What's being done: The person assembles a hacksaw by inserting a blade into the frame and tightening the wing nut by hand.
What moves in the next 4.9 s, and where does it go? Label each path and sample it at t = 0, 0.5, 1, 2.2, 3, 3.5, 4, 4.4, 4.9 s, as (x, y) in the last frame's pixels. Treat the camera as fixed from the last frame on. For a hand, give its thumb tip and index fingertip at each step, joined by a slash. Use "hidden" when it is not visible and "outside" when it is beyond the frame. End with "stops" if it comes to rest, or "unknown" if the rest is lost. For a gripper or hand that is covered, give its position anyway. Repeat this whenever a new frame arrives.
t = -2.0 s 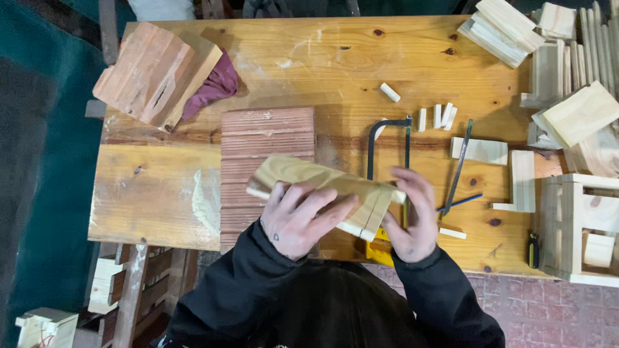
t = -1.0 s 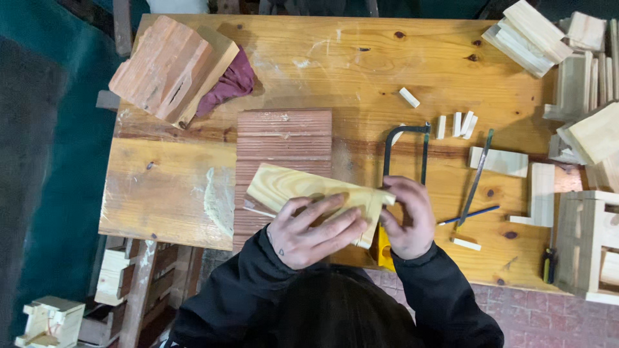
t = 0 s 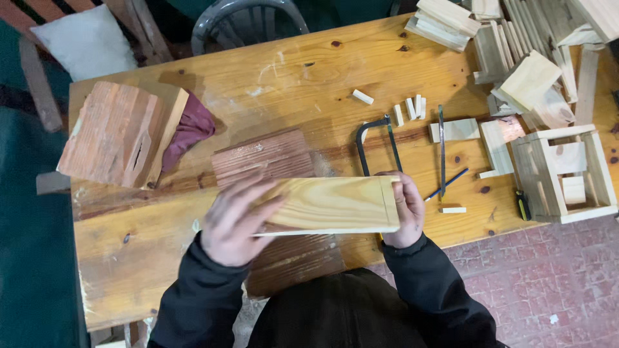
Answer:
pale notched pine board: (324, 205) (308, 203) (293, 224) (280, 215) (287, 224) stops
hacksaw with yellow handle: (366, 169) (366, 169) (366, 169) (366, 169) (430, 185) (534, 214) (598, 239) outside outside
green and yellow hacksaw blade: (398, 159) (398, 159) (398, 159) (398, 159) (428, 194) (549, 236) (545, 243) (618, 258) outside
left hand: (288, 226)/(282, 201) (265, 210)/(263, 189) (243, 231)/(240, 215) (253, 221)/(253, 219) (326, 217)/(328, 207) (453, 195)/(465, 174) (444, 187)/(449, 181) (497, 242)/(507, 247) (526, 292)/(519, 288)
right hand: (400, 183)/(388, 175) (385, 224)/(373, 202) (373, 248)/(362, 223) (351, 256)/(355, 248) (420, 241)/(435, 244) (529, 315)/(526, 336) outside outside outside

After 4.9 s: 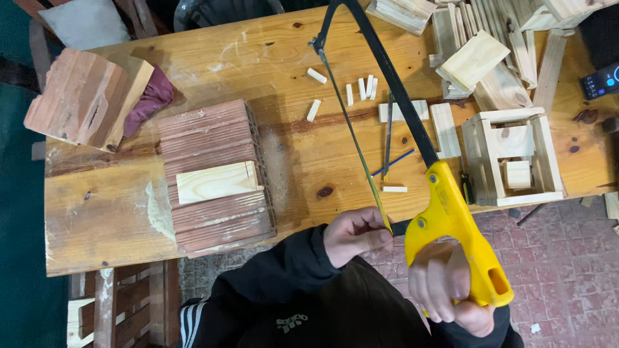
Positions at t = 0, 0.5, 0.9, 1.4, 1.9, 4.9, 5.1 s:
hacksaw with yellow handle: (419, 133) (419, 138) (384, 172) (276, 186) (270, 186) (422, 155) (423, 150)
green and yellow hacksaw blade: (356, 145) (353, 143) (342, 130) (329, 116) (329, 111) (350, 146) (356, 134)
left hand: (388, 238)/(388, 237) (387, 236)/(384, 233) (377, 220)/(391, 230) (364, 210)/(400, 218) (366, 212)/(399, 227) (327, 110)/(340, 101) (360, 167)/(369, 165)
right hand: (452, 311)/(457, 298) (446, 320)/(451, 308) (346, 330)/(362, 317) (339, 298)/(348, 296) (334, 291)/(343, 293) (456, 325)/(447, 321) (441, 321)/(434, 312)

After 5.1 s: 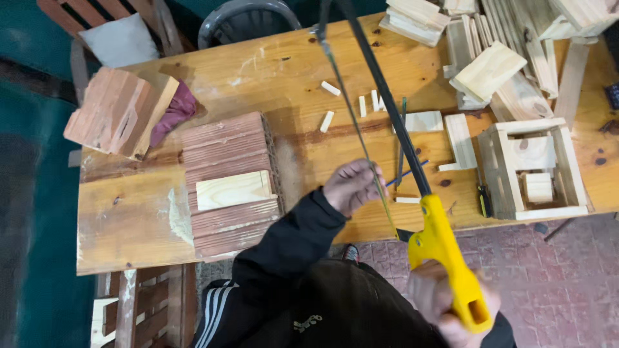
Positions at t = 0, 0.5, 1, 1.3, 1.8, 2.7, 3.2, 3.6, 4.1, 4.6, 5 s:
hacksaw with yellow handle: (411, 157) (401, 174) (431, 149) (411, 148) (382, 126) (365, 152) (313, 167) (326, 160) (397, 143) (373, 141) (366, 168)
green and yellow hacksaw blade: (362, 143) (380, 145) (368, 147) (334, 146) (291, 135) (296, 157) (296, 158) (293, 160) (328, 180) (332, 184) (321, 183)
left hand: (370, 175)/(379, 173) (390, 230)/(398, 220) (399, 252)/(405, 232) (379, 247)/(384, 228) (337, 237)/(343, 218) (251, 92)/(262, 87) (258, 81)/(270, 83) (241, 70)/(256, 55) (222, 68)/(249, 57) (252, 80)/(261, 85) (279, 94)/(283, 96)
right hand: (443, 325)/(439, 319) (390, 338)/(402, 330) (458, 325)/(451, 322) (460, 310)/(444, 308) (396, 257)/(407, 270) (396, 267)/(395, 276) (329, 276)/(344, 280) (355, 287)/(364, 293) (482, 278)/(449, 284) (451, 251)/(437, 267) (370, 242)/(368, 239)

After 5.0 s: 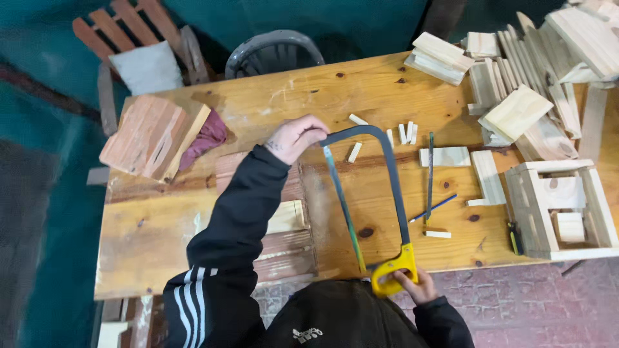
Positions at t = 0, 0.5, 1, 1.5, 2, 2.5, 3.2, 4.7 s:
hacksaw with yellow handle: (399, 201) (390, 205) (383, 216) (387, 200) (397, 194) (390, 195) (388, 167) (386, 194)
green and yellow hacksaw blade: (345, 211) (342, 226) hidden hidden hidden hidden hidden hidden
left hand: (324, 131)/(327, 132) (335, 164)/(340, 169) (350, 180)/(355, 182) (355, 186)/(362, 179) (367, 179)/(367, 173) (359, 180)/(364, 181) (362, 149)/(374, 146) (360, 177)/(365, 179)
right hand: (396, 273)/(393, 270) (376, 266)/(374, 263) (347, 171)/(360, 166) (353, 159)/(361, 165) (367, 164)/(360, 168) (354, 156)/(361, 162) (353, 128)/(380, 129) (357, 164)/(352, 157)

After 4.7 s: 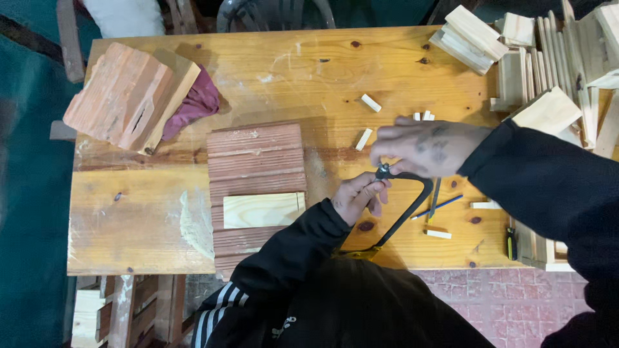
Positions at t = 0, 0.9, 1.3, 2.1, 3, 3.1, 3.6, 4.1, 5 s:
hacksaw with yellow handle: (411, 210) (415, 220) (418, 221) (418, 220) (416, 228) (417, 228) (419, 220) (421, 222) (409, 219)
left hand: (381, 184)/(386, 185) (387, 194)/(393, 195) (390, 194)/(397, 197) (386, 198)/(394, 197) (389, 201)/(397, 201) (389, 201)/(397, 200) (387, 198)/(396, 197) (389, 203)/(398, 202) (366, 183)/(378, 182)
right hand: (386, 174)/(379, 163) (389, 185)/(395, 180) (390, 192)/(394, 184) (408, 179)/(401, 180) (390, 190)/(394, 187) (393, 192)/(383, 186) (408, 184)/(405, 184) (399, 176)/(397, 171) (388, 179)/(378, 167)

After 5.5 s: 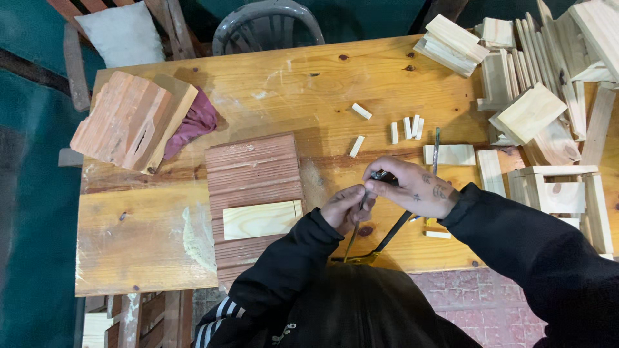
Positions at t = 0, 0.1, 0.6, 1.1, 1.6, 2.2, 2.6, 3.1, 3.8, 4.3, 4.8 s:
hacksaw with yellow handle: (400, 221) (400, 222) (404, 217) (410, 214) (410, 212) (409, 216) (397, 207) (387, 175) (396, 196) (362, 182) (355, 182)
green and yellow hacksaw blade: (354, 232) (356, 232) hidden hidden hidden (360, 230) (372, 237) hidden hidden hidden (371, 196)
left hand: (361, 187)/(368, 197) (364, 188)/(367, 197) (362, 187)/(372, 197) (364, 187)/(373, 203) (364, 188)/(373, 203) (366, 192)/(377, 196) (376, 203)/(386, 200) (407, 197)/(409, 193) (344, 157)/(355, 167) (359, 160)/(367, 195) (343, 157)/(354, 188)
right hand: (366, 183)/(367, 175) (366, 181)/(367, 175) (373, 179)/(368, 172) (385, 177)/(383, 182) (388, 173)/(380, 166) (388, 174)/(376, 173) (381, 178)/(383, 186) (438, 160)/(411, 176) (530, 109)/(481, 155) (494, 90)/(445, 111) (438, 119)/(420, 132)

